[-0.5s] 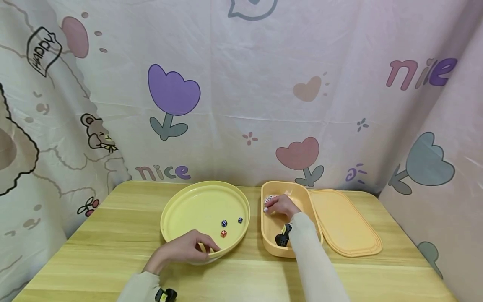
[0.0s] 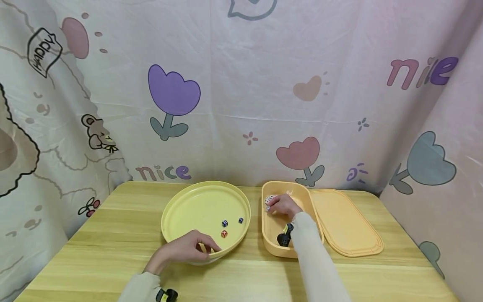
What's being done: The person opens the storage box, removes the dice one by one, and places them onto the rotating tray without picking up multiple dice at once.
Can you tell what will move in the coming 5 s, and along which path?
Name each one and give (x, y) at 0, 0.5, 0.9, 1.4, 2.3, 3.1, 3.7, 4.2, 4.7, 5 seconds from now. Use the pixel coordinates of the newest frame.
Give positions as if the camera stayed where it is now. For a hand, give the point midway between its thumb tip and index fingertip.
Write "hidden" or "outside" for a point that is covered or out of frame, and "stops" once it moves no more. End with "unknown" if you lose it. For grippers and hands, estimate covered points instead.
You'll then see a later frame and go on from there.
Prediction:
white die: (268, 208) (272, 197) (272, 196) (266, 202) (256, 215) (233, 216) (232, 218) (236, 231) stops
right hand: (264, 213) (268, 202) (269, 199) (261, 208) (251, 220) (227, 221) (226, 222) (228, 219) (228, 219) (230, 213)

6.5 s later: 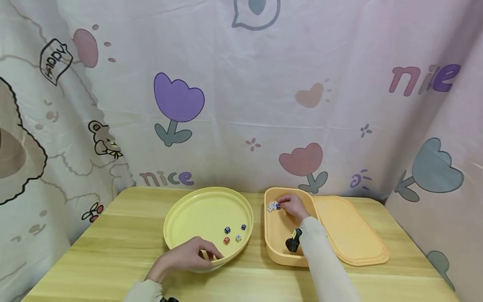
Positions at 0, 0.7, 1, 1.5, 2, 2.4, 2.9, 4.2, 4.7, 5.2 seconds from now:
blue die: (278, 207) (277, 207) (277, 207) (278, 206) (277, 202) (263, 198) (246, 206) (243, 232) stops
right hand: (275, 206) (274, 212) (274, 211) (274, 213) (273, 206) (259, 202) (241, 210) (234, 219) (241, 209) (267, 196)

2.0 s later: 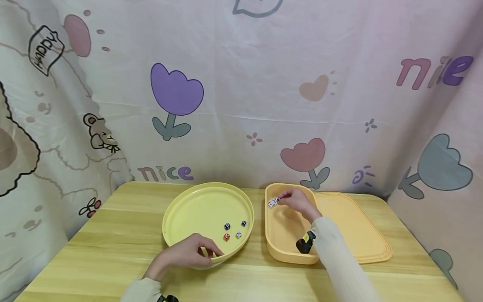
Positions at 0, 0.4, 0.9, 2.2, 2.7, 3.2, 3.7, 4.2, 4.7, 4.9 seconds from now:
blue die: (278, 199) (264, 196) (246, 204) (243, 230) stops
right hand: (274, 203) (260, 199) (241, 208) (234, 216) (241, 206) (267, 192) (278, 203) (278, 206) (278, 207) (277, 199)

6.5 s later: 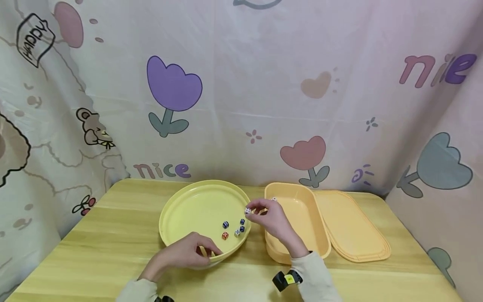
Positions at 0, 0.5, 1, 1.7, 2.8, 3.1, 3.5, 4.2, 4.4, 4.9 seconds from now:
white die: (248, 211) (243, 215) (235, 240) hidden hidden hidden hidden hidden hidden hidden
right hand: (241, 215) (236, 218) (234, 218) (236, 217) (265, 182) (269, 187) (272, 200) (271, 207) stops

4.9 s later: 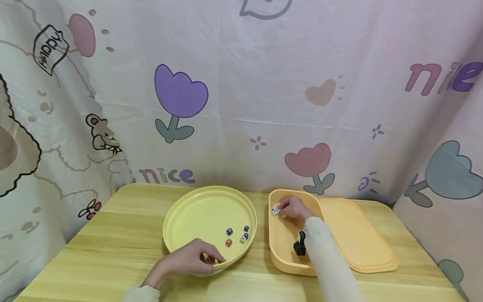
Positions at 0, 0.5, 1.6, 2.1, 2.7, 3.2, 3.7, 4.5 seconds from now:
white die: (279, 206) (281, 196) (269, 192) (269, 202) (247, 220) (236, 232) (232, 247) (232, 247)
right hand: (276, 214) (278, 200) (264, 197) (263, 206) (241, 224) (230, 236) (232, 234) (232, 232)

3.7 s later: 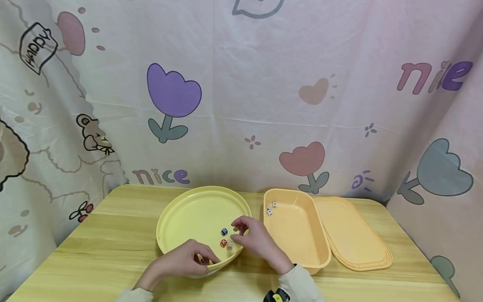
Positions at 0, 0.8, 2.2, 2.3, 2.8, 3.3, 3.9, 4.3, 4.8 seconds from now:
right hand: (226, 235) (227, 232) (270, 198) (271, 200) (272, 209) (271, 211) (270, 211) (272, 214) (273, 199)

